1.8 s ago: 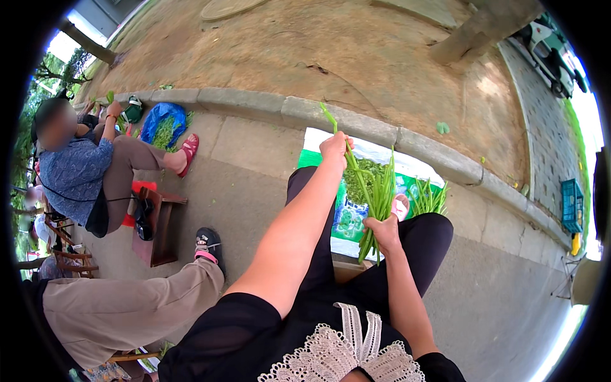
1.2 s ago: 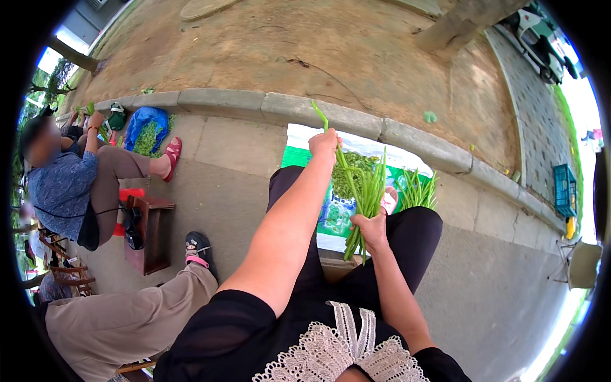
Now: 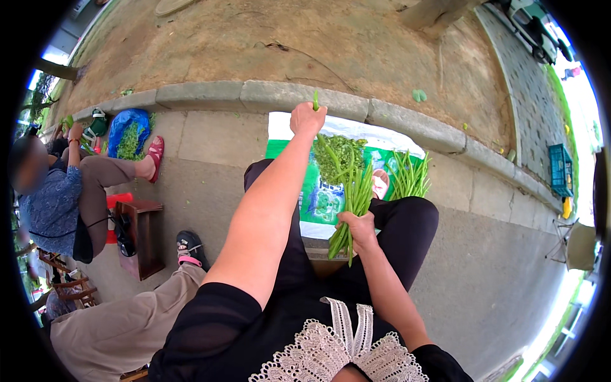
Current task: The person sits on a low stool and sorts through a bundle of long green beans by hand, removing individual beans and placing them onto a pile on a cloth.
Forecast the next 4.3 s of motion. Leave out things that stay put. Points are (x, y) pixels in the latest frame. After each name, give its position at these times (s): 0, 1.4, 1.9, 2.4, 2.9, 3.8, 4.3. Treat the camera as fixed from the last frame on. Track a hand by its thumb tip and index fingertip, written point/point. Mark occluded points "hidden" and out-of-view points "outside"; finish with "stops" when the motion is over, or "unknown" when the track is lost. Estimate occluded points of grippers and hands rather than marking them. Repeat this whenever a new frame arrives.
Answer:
bundle of long green beans: (354, 202) (344, 187) (346, 185) (289, 82) (276, 165) (270, 165) (270, 165)
left hand: (322, 109)/(318, 115) (359, 195)/(356, 190) (356, 182)/(356, 174) (309, 82)/(305, 80) (283, 174)/(272, 170) (268, 181)/(251, 166) (243, 197)/(235, 190)
right hand: (340, 215)/(344, 210) (339, 205)/(343, 204) (340, 202)/(347, 185) (377, 142)/(386, 131) (383, 166)/(385, 156) (430, 198)/(434, 197) (394, 215)/(416, 218)

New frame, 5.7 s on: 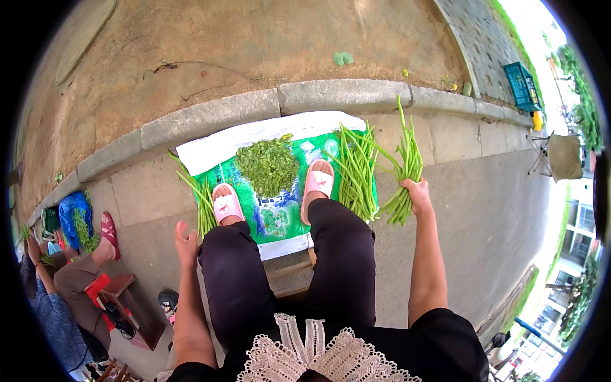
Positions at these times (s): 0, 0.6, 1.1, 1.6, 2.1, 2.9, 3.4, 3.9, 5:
bundle of long green beans: (409, 174) (402, 145) (380, 70) (245, 150) (244, 144) (234, 152) (202, 145) stops
left hand: (192, 231)/(179, 221) (234, 175)/(227, 146) (323, 160)/(327, 148) (256, 131)/(256, 122) (221, 123)/(240, 120) (249, 156)/(255, 139) (212, 133)/(218, 125) (212, 135)/(215, 127) (212, 132)/(212, 129)
right hand: (403, 181)/(405, 177) (414, 153)/(414, 145) (388, 88)/(391, 77) (253, 187)/(252, 170) (242, 167)/(243, 158) (237, 188)/(241, 173) (226, 143)/(234, 148) (240, 150)/(240, 157) (277, 100)/(273, 104)

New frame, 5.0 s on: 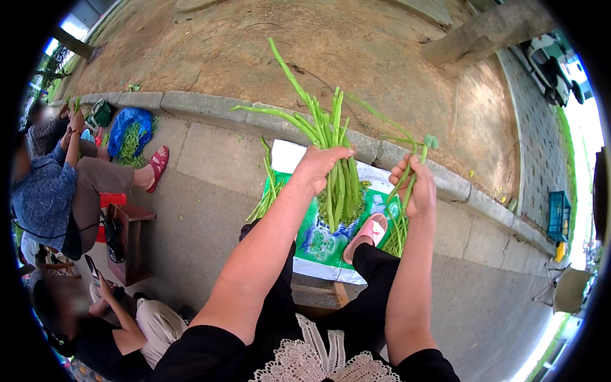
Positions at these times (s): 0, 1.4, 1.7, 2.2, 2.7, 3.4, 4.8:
bundle of long green beans: (334, 156) (346, 160) (348, 161) (348, 160) (350, 160) (348, 161) (357, 163)
right hand: (407, 157)/(401, 158) (371, 168)/(367, 171) (363, 172)/(360, 171) (378, 169)/(374, 166) (363, 172)/(363, 174) (375, 172)/(376, 167) (356, 180)/(359, 169)

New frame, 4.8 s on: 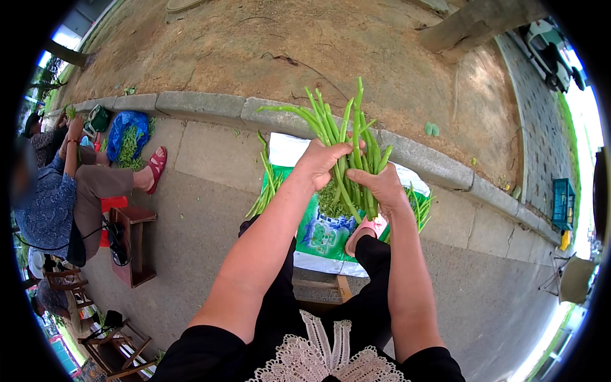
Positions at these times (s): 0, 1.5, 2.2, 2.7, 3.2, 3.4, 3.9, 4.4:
bundle of long green beans: (351, 155) (355, 153) (356, 153) (365, 153) stops
right hand: (351, 172)/(354, 160) (368, 179)/(370, 161) (363, 179)/(361, 161) (394, 163)/(392, 161) (360, 170)/(362, 151) (357, 170)/(359, 149) (379, 167)/(384, 149) (365, 164)/(368, 149)

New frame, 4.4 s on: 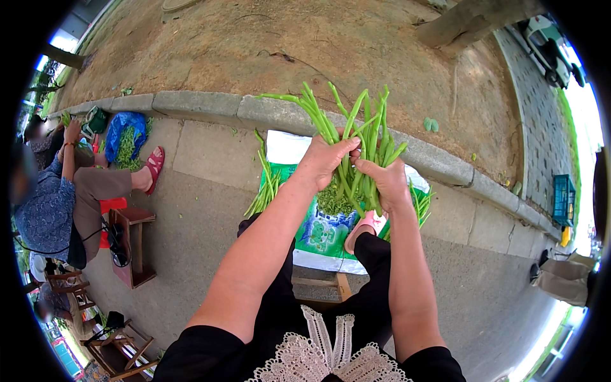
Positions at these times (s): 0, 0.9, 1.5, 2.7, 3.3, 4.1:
right hand: (362, 162)/(364, 146) (369, 165)/(367, 145) (369, 162)/(369, 143) (362, 159)/(374, 138) stops

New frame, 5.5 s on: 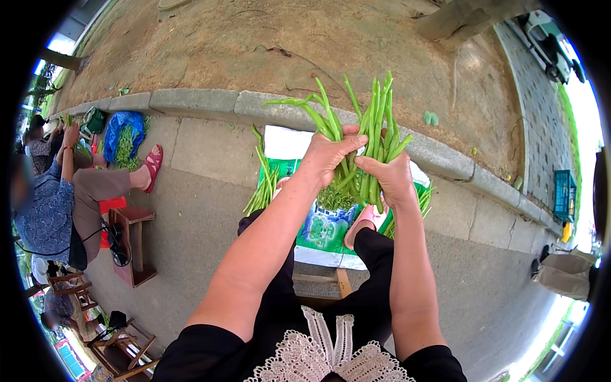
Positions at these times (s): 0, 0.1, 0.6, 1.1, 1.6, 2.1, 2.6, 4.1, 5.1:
bundle of long green beans: (368, 146) (368, 146) (382, 145) (364, 144) (357, 142) (353, 144) (356, 147) (386, 140) (374, 144)
left hand: (364, 137)/(357, 128) (363, 138)/(356, 129) (348, 123)/(353, 127) (376, 143)/(369, 149) (371, 143)/(363, 141) (369, 144)/(362, 144) (343, 128)/(345, 135) (343, 125)/(348, 124) (348, 124)/(355, 125)
right hand: (360, 161)/(367, 135) (354, 160)/(359, 136) (384, 154)/(393, 133) (364, 168)/(370, 142) (352, 166)/(377, 135) (349, 169)/(351, 154) (347, 169)/(350, 152) (379, 153)/(381, 144) (367, 157)/(366, 134)

